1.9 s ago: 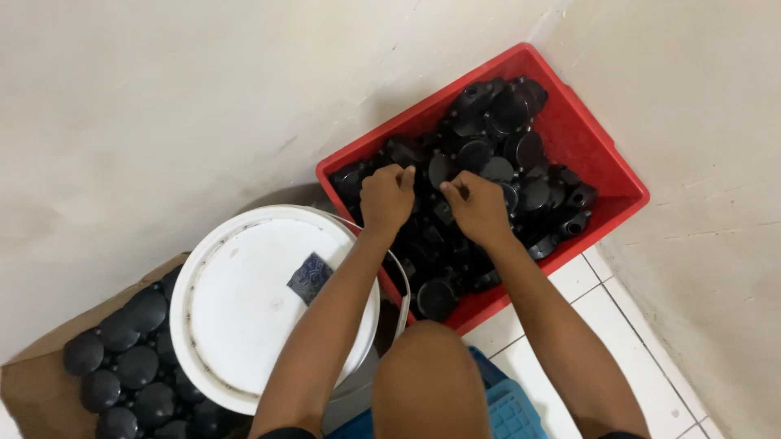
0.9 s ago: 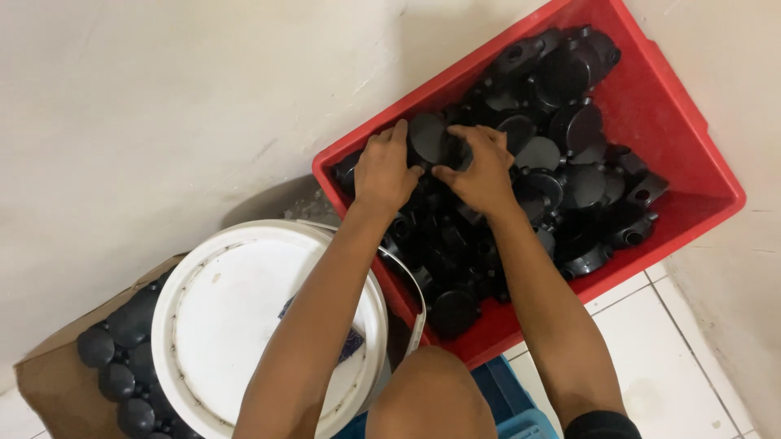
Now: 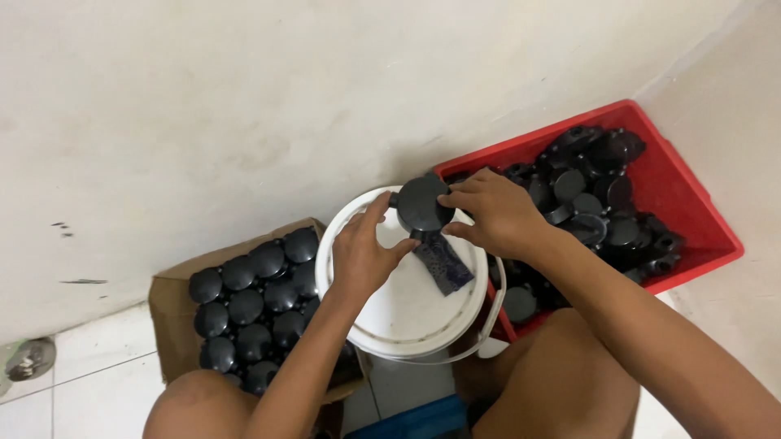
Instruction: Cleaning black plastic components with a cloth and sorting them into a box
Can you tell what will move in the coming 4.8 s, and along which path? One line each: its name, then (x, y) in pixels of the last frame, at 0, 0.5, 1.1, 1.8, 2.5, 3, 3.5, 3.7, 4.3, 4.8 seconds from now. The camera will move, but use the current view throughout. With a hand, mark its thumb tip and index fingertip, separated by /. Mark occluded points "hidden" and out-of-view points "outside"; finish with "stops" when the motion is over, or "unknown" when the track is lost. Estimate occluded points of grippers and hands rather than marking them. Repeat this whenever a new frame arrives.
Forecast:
round black plastic component: (423, 204) (395, 260) (400, 268) (395, 267) (403, 266) (399, 262) (394, 266) (392, 268) (399, 267) (403, 269)
dark blue patterned cloth: (443, 263) (441, 260) (438, 256) (420, 262) (439, 224) (385, 259) (379, 254) (375, 254) (386, 255) (392, 254)
left hand: (412, 246)/(387, 195) (376, 291)/(359, 256) (394, 294)/(361, 255) (389, 293)/(359, 254) (390, 293)/(358, 254) (386, 293)/(358, 254) (375, 286)/(358, 253) (379, 293)/(357, 253) (385, 292)/(374, 252) (386, 291)/(375, 250)
right hand: (446, 229)/(445, 205) (417, 273)/(403, 253) (438, 257)/(443, 254) (428, 243)/(429, 244) (455, 214)/(450, 222) (406, 229)/(396, 226) (368, 276)/(369, 262) (369, 273)/(368, 272) (390, 280)/(387, 285) (386, 311)/(386, 311)

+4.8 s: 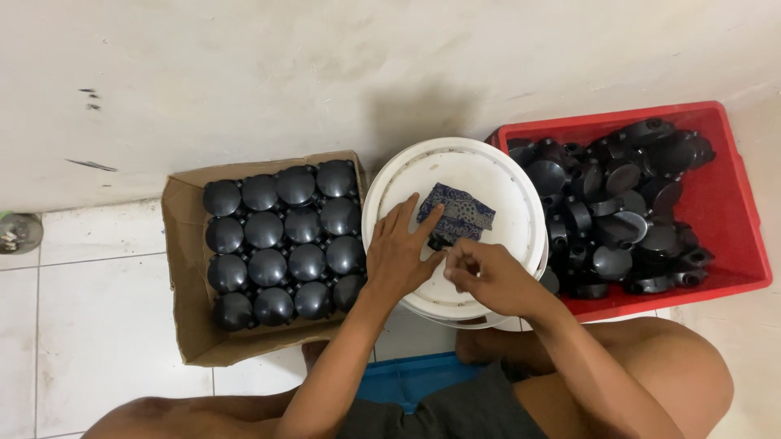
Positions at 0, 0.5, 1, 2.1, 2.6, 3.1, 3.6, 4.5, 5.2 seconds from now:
dark blue patterned cloth: (456, 213) (456, 217) (451, 221) (461, 232) (451, 230) (472, 210) (470, 200) (471, 213) (460, 200)
left hand: (440, 250)/(442, 205) (443, 248)/(441, 205) (440, 252)/(422, 191) (436, 256)/(420, 194) stops
right hand: (451, 274)/(451, 274) (441, 306)/(421, 280) (454, 238)/(446, 229) (438, 269)/(439, 232) (431, 275)/(430, 239) (449, 250)/(462, 212) (454, 236)/(466, 199) (452, 246)/(465, 211) (438, 205)/(446, 192)

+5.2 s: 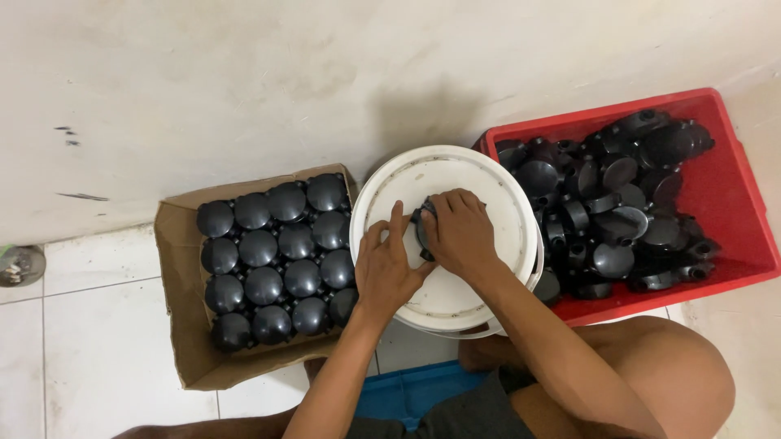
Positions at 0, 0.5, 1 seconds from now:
dark blue patterned cloth: (447, 207) (428, 215) (445, 230)
right hand: (424, 214)/(433, 200) (423, 220)/(423, 212) (419, 276)/(418, 240)

